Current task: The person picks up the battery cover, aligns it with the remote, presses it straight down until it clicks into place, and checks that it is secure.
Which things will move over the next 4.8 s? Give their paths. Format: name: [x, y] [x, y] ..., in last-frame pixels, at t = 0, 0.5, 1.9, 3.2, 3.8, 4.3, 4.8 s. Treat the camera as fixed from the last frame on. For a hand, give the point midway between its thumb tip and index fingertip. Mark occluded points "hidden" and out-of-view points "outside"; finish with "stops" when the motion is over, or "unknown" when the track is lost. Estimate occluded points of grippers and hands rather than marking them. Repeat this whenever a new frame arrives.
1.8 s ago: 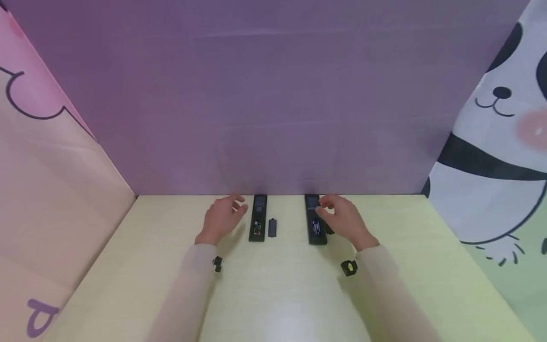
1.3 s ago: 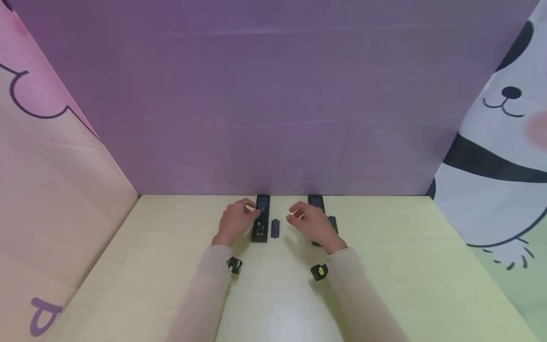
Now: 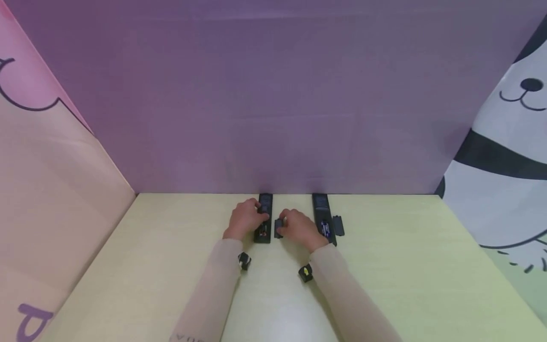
small black battery cover: [279, 229] [279, 229] [279, 230] [279, 227] [280, 222] [281, 220] [282, 218]
right hand: [280, 225] [281, 225] [280, 223] [280, 217] [282, 213] [284, 209] [285, 207]

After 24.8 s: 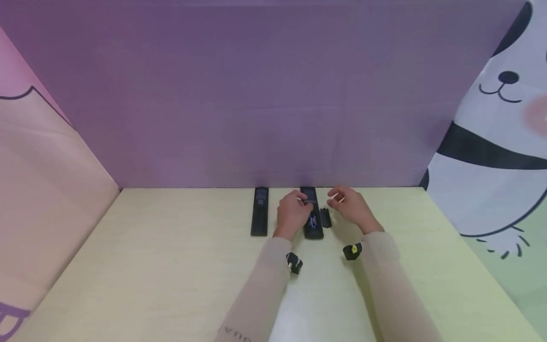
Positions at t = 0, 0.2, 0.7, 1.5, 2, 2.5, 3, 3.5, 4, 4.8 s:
left hand: [310, 201] [309, 204] [308, 203] [309, 206] [315, 209] [315, 209] [316, 212] [317, 214] [312, 208] [309, 203]
right hand: [329, 198] [327, 202] [325, 210] [325, 212] [329, 212] [332, 212] [332, 211] [332, 211] [333, 210] [334, 207]

